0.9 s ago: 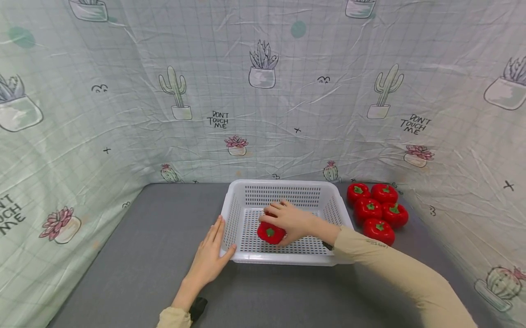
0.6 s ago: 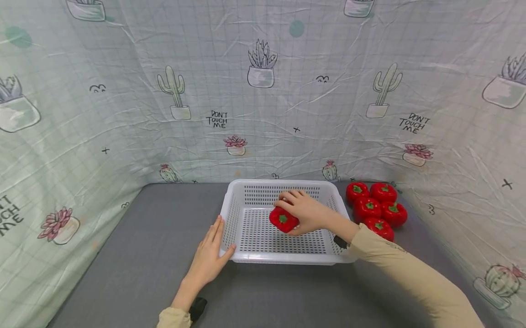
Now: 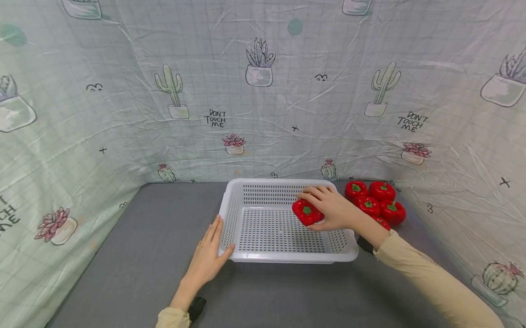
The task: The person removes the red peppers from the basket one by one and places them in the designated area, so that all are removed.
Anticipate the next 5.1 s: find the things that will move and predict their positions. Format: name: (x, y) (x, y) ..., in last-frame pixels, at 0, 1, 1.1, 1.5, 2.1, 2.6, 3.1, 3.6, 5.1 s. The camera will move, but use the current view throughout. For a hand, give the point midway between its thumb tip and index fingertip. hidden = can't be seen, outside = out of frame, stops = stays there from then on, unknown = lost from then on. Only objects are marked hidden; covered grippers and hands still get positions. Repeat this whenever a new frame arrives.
red bell pepper: (308, 210) (349, 211) (355, 212) (385, 216) (407, 220) (416, 226) (412, 232) (407, 235) (405, 234)
right hand: (303, 214) (344, 214) (350, 214) (381, 217) (403, 218) (412, 225) (408, 231) (403, 233) (401, 232)

